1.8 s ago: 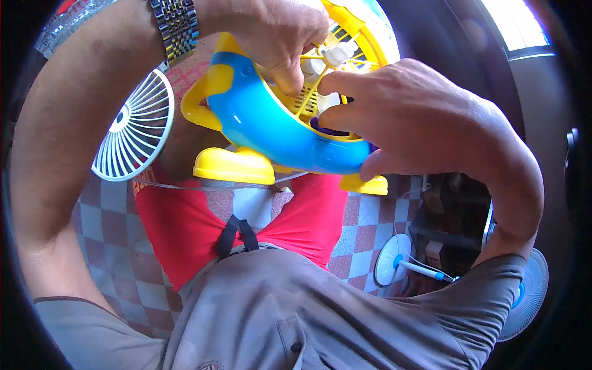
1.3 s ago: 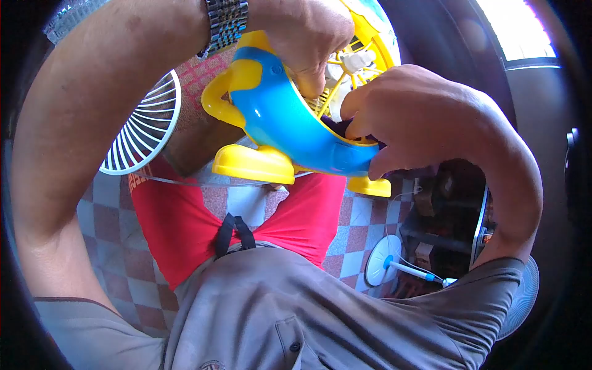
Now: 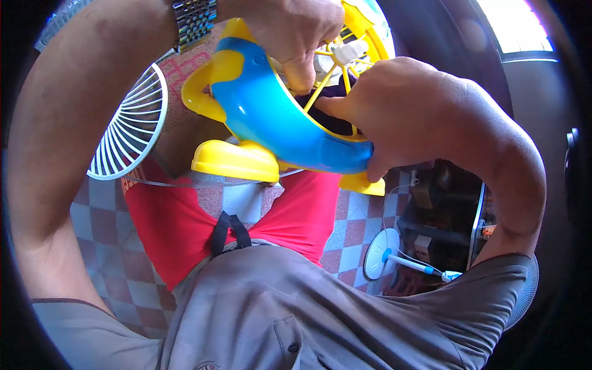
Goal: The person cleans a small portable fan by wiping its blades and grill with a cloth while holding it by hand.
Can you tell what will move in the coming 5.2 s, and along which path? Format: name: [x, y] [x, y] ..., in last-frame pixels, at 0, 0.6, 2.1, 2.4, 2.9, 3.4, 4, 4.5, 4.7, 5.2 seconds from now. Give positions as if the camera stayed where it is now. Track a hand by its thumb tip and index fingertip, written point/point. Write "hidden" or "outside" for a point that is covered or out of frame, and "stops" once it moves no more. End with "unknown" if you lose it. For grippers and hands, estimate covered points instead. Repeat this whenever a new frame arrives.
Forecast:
yellow and blue portable fan: [298, 97] [297, 96] [315, 91] [320, 95] [319, 92] [317, 103] [333, 100] [331, 104] [332, 103] [332, 97]
purple cloth: [333, 106] [337, 101] [374, 125] [369, 133] [372, 126] [377, 141] [404, 114] [443, 51] [427, 82] [407, 98]
left hand: [302, 82]/[277, 62] [299, 78]/[273, 54] [296, 80]/[304, 52] [303, 84]/[313, 56] [303, 86]/[307, 54] [299, 96]/[311, 66] [302, 88]/[308, 55] [305, 100]/[317, 67] [304, 95]/[309, 65] [307, 111]/[315, 58]
right hand: [375, 166]/[349, 116] [373, 171]/[343, 123] [387, 162]/[370, 120] [382, 176]/[378, 139] [390, 179]/[396, 135] [378, 154]/[366, 137] [425, 122]/[424, 102] [499, 74]/[505, 59] [451, 104]/[456, 85] [414, 128]/[410, 110]

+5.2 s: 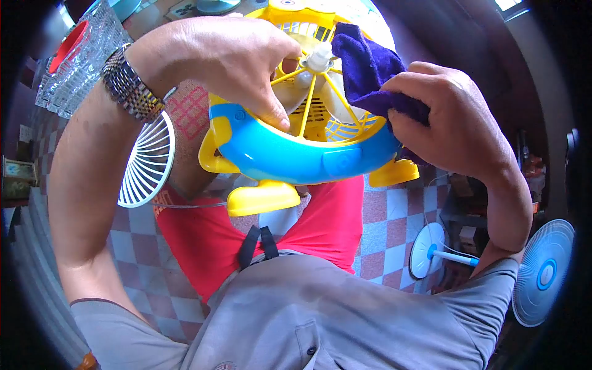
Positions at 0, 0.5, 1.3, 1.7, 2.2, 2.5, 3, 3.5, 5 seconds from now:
yellow and blue portable fan: [305, 102] [305, 99] [308, 100] [307, 100] [308, 102] [311, 103] [318, 105] [283, 85] [267, 86]
purple cloth: [381, 81] [387, 80] [446, 172] [417, 170] [409, 171] [408, 172] [409, 171] [387, 157] [374, 148]
left hand: [279, 121]/[283, 69] [255, 95]/[281, 66] [256, 88]/[268, 77] [253, 87]/[275, 76] [267, 85]/[279, 70] [271, 78]/[284, 67] [274, 80]/[290, 67] [244, 66]/[256, 34] [251, 79]/[248, 47]
right hand: [396, 112]/[390, 92] [411, 93]/[409, 83] [474, 106]/[450, 100] [400, 139]/[391, 131] [390, 131]/[384, 126] [390, 135]/[383, 128] [390, 134]/[384, 129] [361, 111]/[356, 106] [348, 113]/[341, 103]

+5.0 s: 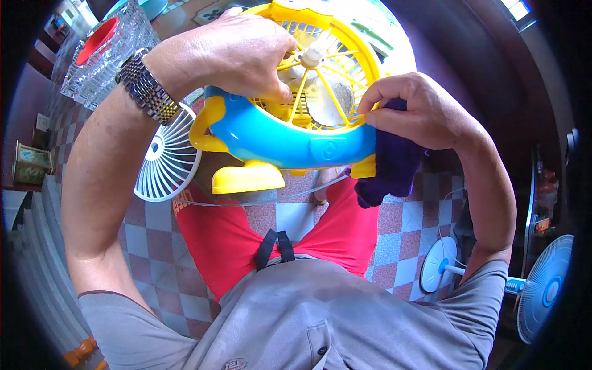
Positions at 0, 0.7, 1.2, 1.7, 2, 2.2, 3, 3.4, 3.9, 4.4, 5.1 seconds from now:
yellow and blue portable fan: [296, 94] [297, 92] [295, 95] [301, 92] [305, 101] [303, 97] [307, 98] [313, 98] [314, 103] [321, 97] [327, 99]
purple cloth: [393, 157] [357, 70] [348, 73] [339, 62] [353, 84] [378, 61] [339, 85] [346, 83] [374, 101] [349, 88] [358, 97]
left hand: [281, 87]/[278, 56] [280, 88]/[281, 61] [285, 92]/[284, 66] [285, 93]/[279, 64] [289, 98]/[288, 68] [287, 100]/[285, 73] [292, 101]/[294, 73] [294, 99]/[285, 71] [304, 108]/[293, 78] [303, 102]/[291, 74] [314, 106]/[300, 71]
right hand: [371, 123]/[364, 114] [385, 98]/[367, 86] [360, 113]/[348, 89] [364, 97]/[362, 87] [370, 110]/[372, 99] [384, 34]/[379, 37] [381, 109]/[363, 89] [389, 114]/[392, 107] [381, 111]/[369, 111] [375, 115]/[388, 103] [348, 135]/[384, 109]

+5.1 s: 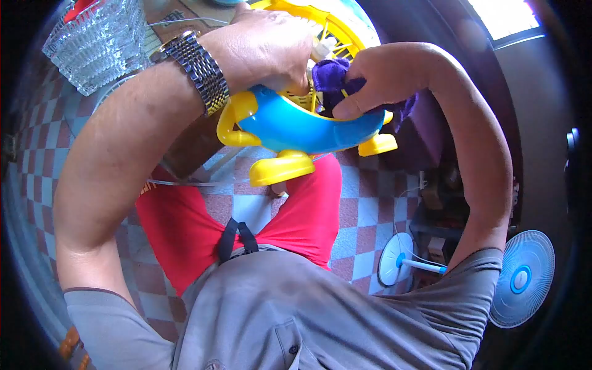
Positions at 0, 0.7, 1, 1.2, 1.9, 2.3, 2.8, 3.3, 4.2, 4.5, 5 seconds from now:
yellow and blue portable fan: [308, 83] [310, 84] [311, 85] [313, 87] [311, 91] [316, 90] [317, 88] [315, 89] [316, 90] [319, 88] [322, 94]
purple cloth: [340, 83] [409, 77] [374, 72] [377, 87] [380, 88] [385, 99] [404, 37] [382, 44] [393, 75] [390, 111] [377, 111]
left hand: [295, 88]/[285, 55] [293, 84]/[282, 58] [291, 85]/[283, 57] [294, 84]/[286, 56] [299, 106]/[289, 70] [289, 94]/[287, 66] [280, 95]/[287, 68] [273, 71]/[293, 58] [275, 68]/[298, 58] [280, 66]/[296, 58] [290, 80]/[297, 71]
right hand: [331, 116]/[361, 98] [417, 56]/[414, 37] [359, 46]/[359, 35] [343, 61]/[349, 54] [364, 78]/[357, 63] [368, 87]/[361, 66] [422, 29]/[412, 19] [385, 40]/[381, 26] [403, 84]/[390, 74] [367, 82]/[370, 81] [347, 83]/[345, 80]

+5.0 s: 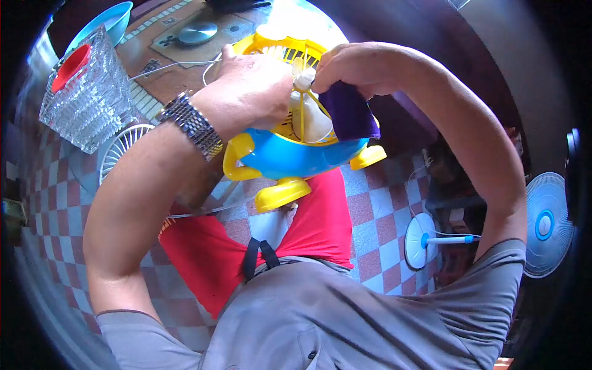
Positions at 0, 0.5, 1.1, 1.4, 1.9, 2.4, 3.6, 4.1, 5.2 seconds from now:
purple cloth: [347, 107] [315, 74] [327, 85] [335, 86] [331, 86] [354, 85] [374, 77] [340, 79] [336, 106]
left hand: [265, 102]/[270, 92] [260, 102]/[264, 87] [263, 102]/[264, 84] [265, 103]/[266, 86] [258, 99]/[268, 84] [253, 101]/[263, 86] [273, 126]/[266, 83] [275, 122]/[266, 86] [284, 115]/[268, 85]
right hand: [313, 91]/[313, 88] [298, 31]/[291, 48] [286, 48]/[297, 61] [290, 51]/[303, 63] [293, 51]/[302, 66] [345, 51]/[332, 36] [375, 62]/[373, 43] [321, 64]/[321, 44] [372, 66]/[348, 47]

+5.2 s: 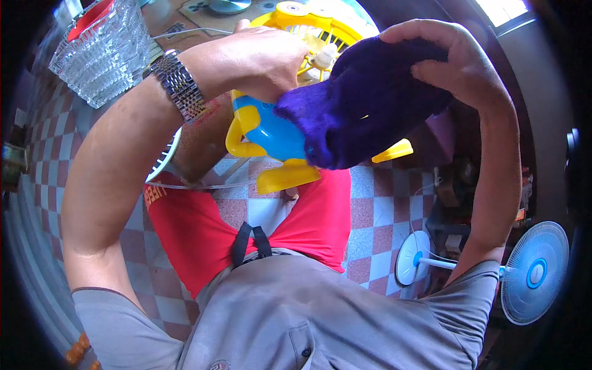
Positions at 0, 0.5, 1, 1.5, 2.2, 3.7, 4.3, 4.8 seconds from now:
purple cloth: [365, 102] [394, 163] [349, 141] [344, 139] [351, 140] [349, 145] stops
left hand: [307, 100]/[295, 66] [286, 96]/[295, 62] [290, 87]/[301, 66] [284, 87]/[292, 66] [286, 93]/[292, 70] [289, 82]/[305, 73] [286, 85]/[297, 76] [292, 90]/[301, 75]
right hand: [413, 67]/[391, 41] [433, 120]/[422, 114] [353, 77]/[346, 76] [354, 115]/[341, 112] [359, 117]/[354, 109] [371, 122]/[349, 124] [370, 122]/[358, 129] [379, 131]/[353, 133]

